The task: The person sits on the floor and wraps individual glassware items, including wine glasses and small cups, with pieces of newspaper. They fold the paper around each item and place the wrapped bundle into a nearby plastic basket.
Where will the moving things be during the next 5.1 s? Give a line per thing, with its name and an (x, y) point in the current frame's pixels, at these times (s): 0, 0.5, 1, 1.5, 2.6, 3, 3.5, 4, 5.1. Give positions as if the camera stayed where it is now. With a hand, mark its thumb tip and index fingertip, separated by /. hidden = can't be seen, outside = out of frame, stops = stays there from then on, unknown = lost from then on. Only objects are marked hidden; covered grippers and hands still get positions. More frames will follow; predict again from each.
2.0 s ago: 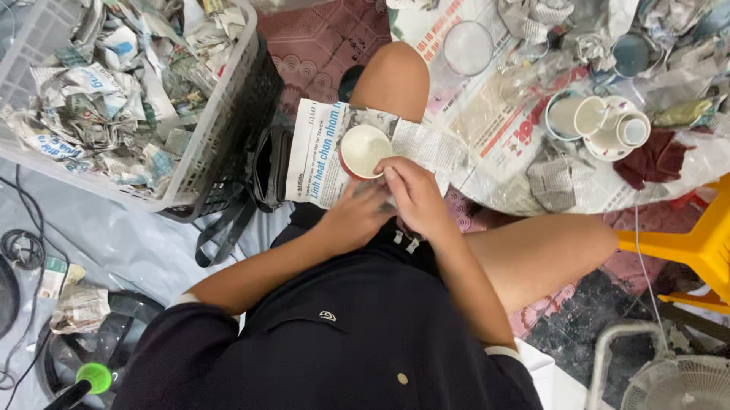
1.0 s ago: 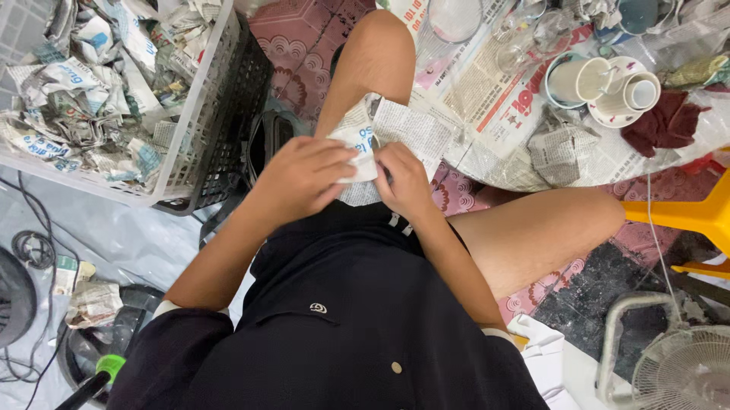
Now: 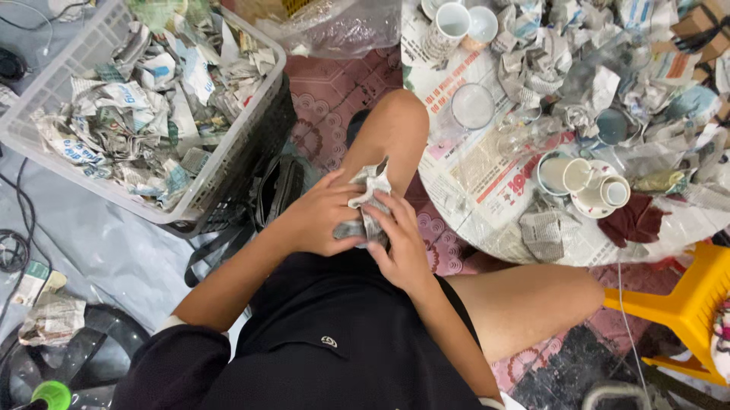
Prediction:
newspaper sheet with blue headline: (367, 205) (356, 214) (360, 220) (363, 218) (358, 221) (362, 229) (365, 221) (364, 213) (459, 206)
left hand: (356, 238)/(359, 217) (372, 211)/(380, 176) (360, 197)/(370, 200) (365, 201)/(371, 203) (375, 206)/(382, 191) (375, 203)/(379, 196) (376, 198)/(379, 190) (370, 195)/(378, 188) (437, 200)/(446, 165)
right hand: (365, 243)/(365, 206) (376, 264)/(362, 216) (391, 238)/(361, 213) (378, 223)/(380, 210) (367, 209)/(389, 186) (363, 237)/(379, 201) (349, 252)/(341, 242) (360, 226)/(366, 216) (458, 233)/(458, 230)

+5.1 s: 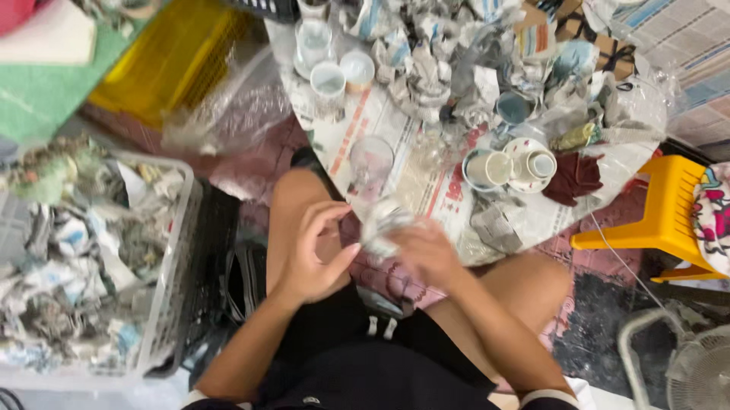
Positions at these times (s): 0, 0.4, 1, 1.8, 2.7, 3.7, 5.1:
newspaper sheet with blue headline: (388, 227) (425, 49) (418, 9) hidden hidden hidden hidden
newspaper sheet with red SAIGON masthead: hidden hidden hidden hidden hidden (131, 222) (334, 219)
left hand: (354, 242)/(346, 206) (377, 212)/(361, 180) (349, 203)/(339, 178) (292, 260)/(303, 256) (166, 228)/(159, 233) (157, 222)/(142, 226) (328, 253)/(320, 246)
right hand: (398, 252)/(396, 251) (421, 66)/(433, 52) (401, 19)/outside (235, 272)/(228, 241) (237, 279)/(224, 258) (240, 270)/(227, 255) (345, 229)/(339, 209)

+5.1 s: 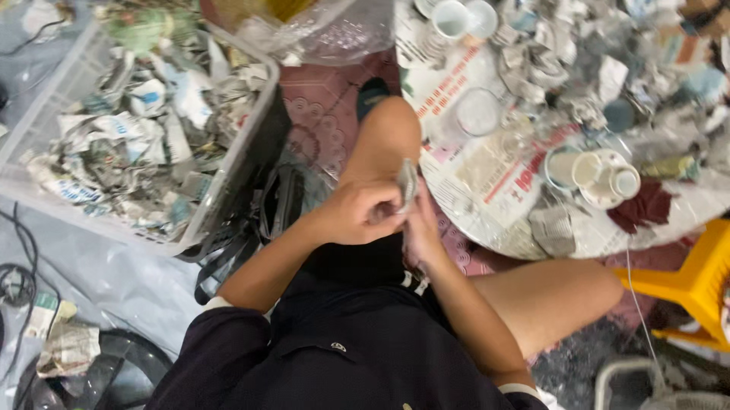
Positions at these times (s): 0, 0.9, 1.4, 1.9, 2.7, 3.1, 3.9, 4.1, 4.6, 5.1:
newspaper sheet with red SAIGON masthead: (405, 188) (457, 215) (439, 209) (443, 210) (453, 209) (456, 194) (451, 204) (452, 215) (463, 219) (470, 220)
left hand: (400, 219)/(393, 209) (454, 214)/(469, 190) (438, 197)/(441, 192) (448, 203)/(455, 189) (450, 212)/(448, 199) (437, 191)/(442, 178) (439, 193)/(449, 174) (440, 201)/(448, 187) (447, 207)/(432, 186) (453, 219)/(450, 199)
right hand: (406, 202)/(403, 181) (464, 218)/(464, 210) (455, 221)/(449, 220) (460, 217)/(455, 219) (455, 218)/(456, 219) (479, 216)/(483, 212) (460, 224)/(474, 208) (464, 225)/(479, 203) (489, 218)/(497, 217) (497, 223)/(503, 227)

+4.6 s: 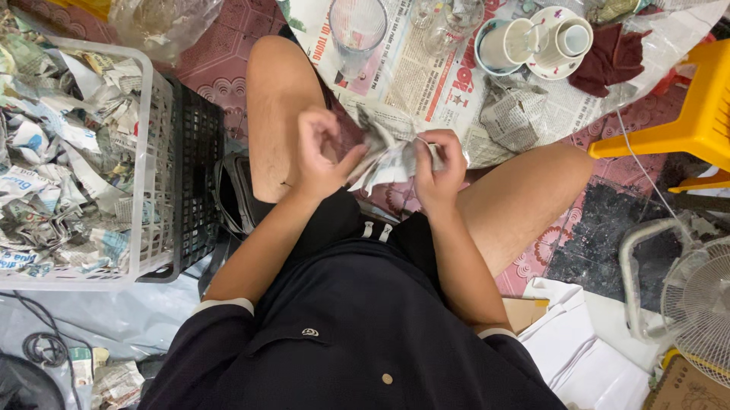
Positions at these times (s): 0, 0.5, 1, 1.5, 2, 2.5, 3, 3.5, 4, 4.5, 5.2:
newspaper sheet with red SAIGON masthead: (388, 154) (400, 151) (344, 189) (295, 160) (303, 169) (295, 167) (286, 156) (283, 176) (268, 176) (268, 168) (270, 147)
small orange cup with white inside: hidden hidden hidden hidden outside outside outside outside (283, 42) (287, 143) (271, 151)
left hand: (364, 148)/(338, 132) (378, 158)/(369, 137) (295, 145)/(299, 112) (316, 200)/(317, 164) (346, 168)/(328, 110) (341, 132)/(334, 99) (333, 123)/(329, 97) (325, 125)/(320, 101) (314, 131)/(310, 116) (332, 197)/(327, 171) (202, 136)/(193, 120)
right hand: (419, 141)/(425, 138) (432, 143)/(440, 146) (424, 133)/(426, 135) (372, 132)/(373, 128) (405, 102)/(406, 92) outside outside outside (328, 81)/(337, 41) (319, 170)/(319, 155) (298, 179)/(292, 171)

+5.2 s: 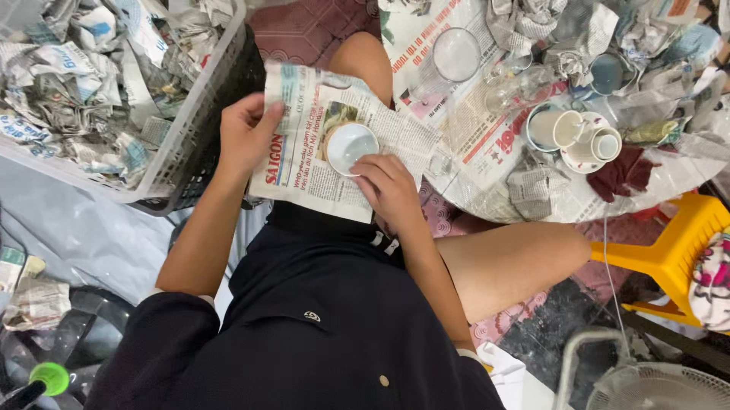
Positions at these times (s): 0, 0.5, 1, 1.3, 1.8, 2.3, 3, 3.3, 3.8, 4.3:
newspaper sheet with red SAIGON masthead: (340, 142) (379, 160) (374, 160) (351, 159) (340, 180) (333, 177) (338, 166) (348, 165) (351, 174) (353, 186)
left hand: (287, 108)/(283, 91) (347, 195)/(349, 172) (350, 188)/(345, 176) (338, 195)/(340, 178) (358, 157)/(376, 130) (339, 142)/(350, 139) (342, 140)/(353, 139) (343, 156)/(349, 150) (356, 167)/(371, 154) (354, 188)/(365, 170)
right hand: (355, 181)/(357, 172) (366, 185)/(370, 168) (405, 160)/(403, 155) (341, 195)/(351, 159) (339, 230)/(346, 166) (375, 197)/(377, 172) (349, 177)/(374, 155) (353, 176)/(372, 137) (370, 172)/(376, 137) (378, 184)/(370, 155)

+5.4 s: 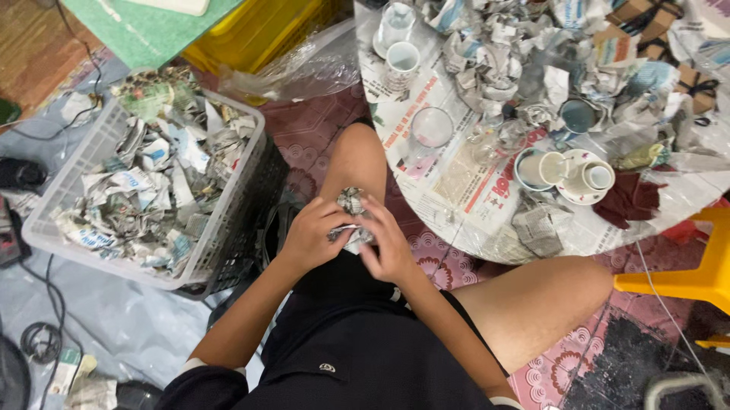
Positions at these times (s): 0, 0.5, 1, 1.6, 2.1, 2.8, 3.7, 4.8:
newspaper sheet with red SAIGON masthead: (352, 222) (354, 209) (435, 173) (556, 31) hidden hidden hidden hidden
crumpled newspaper piece with green print: hidden hidden hidden hidden hidden (161, 188) (168, 179) (393, 216)
left hand: (350, 229)/(353, 218) (350, 222)/(356, 208) (372, 195)/(351, 158) (411, 200)/(394, 162) (395, 185)/(386, 160) (210, 198)/(206, 195) (151, 173)/(152, 176) (376, 215)/(386, 193)
right hand: (361, 242)/(360, 217) (366, 243)/(358, 228) (443, 207)/(443, 194) (538, 43)/(548, 31) (471, 47)/(483, 6) (266, 264)/(255, 238) (273, 257)/(265, 244) (410, 225)/(410, 217)

